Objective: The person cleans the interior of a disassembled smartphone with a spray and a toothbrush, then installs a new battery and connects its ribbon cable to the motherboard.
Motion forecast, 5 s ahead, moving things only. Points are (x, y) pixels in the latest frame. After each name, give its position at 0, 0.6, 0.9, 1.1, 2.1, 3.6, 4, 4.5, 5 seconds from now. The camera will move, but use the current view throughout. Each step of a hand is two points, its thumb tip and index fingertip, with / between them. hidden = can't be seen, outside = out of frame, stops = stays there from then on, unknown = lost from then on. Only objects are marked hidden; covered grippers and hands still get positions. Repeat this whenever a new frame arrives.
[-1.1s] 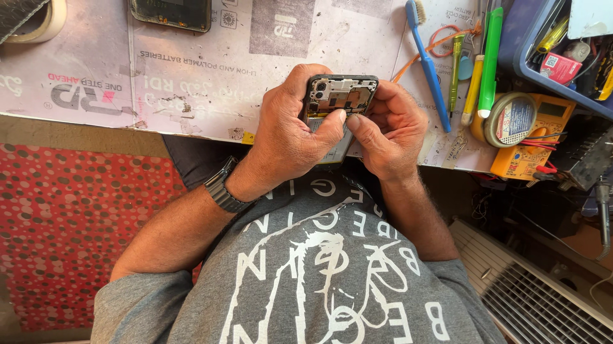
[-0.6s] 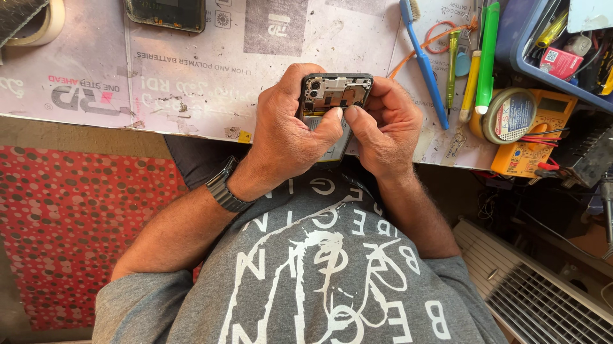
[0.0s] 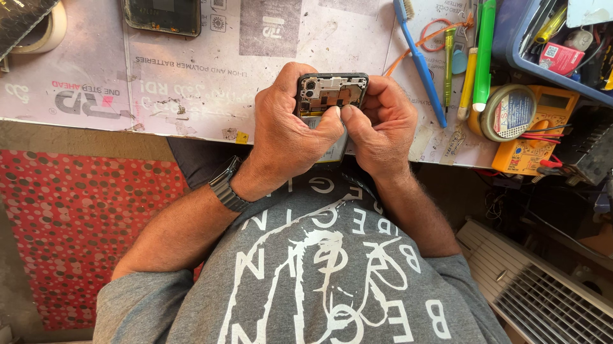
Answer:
left hand: (334, 107)/(321, 89) (333, 104)/(318, 86) (333, 97)/(322, 58) (329, 95)/(331, 46) (323, 92)/(338, 54) (314, 84)/(335, 48) (314, 82)/(338, 43) (315, 78)/(335, 45) (327, 81)/(343, 46)
right hand: (349, 107)/(353, 86) (342, 115)/(349, 78) (337, 111)/(348, 66) (339, 110)/(347, 62) (331, 112)/(345, 61) (342, 122)/(346, 74) (346, 119)/(350, 71) (340, 117)/(343, 75) (344, 80)/(347, 66)

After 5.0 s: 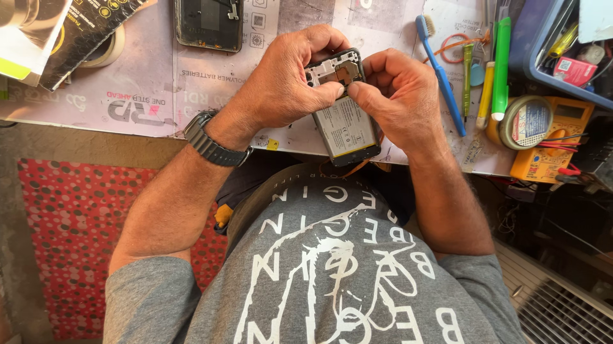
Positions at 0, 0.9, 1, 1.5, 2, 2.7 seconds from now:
opened smartphone with battery: (343, 107) (337, 95) stops
left hand: (337, 87)/(352, 55) (343, 75)/(340, 35) (343, 76)/(340, 36) (337, 75)/(340, 35) (343, 77)/(338, 36) (334, 75)/(336, 36)
right hand: (353, 87)/(356, 75) (360, 80)/(363, 61) (361, 80)/(362, 61) (359, 81)/(363, 64) stops

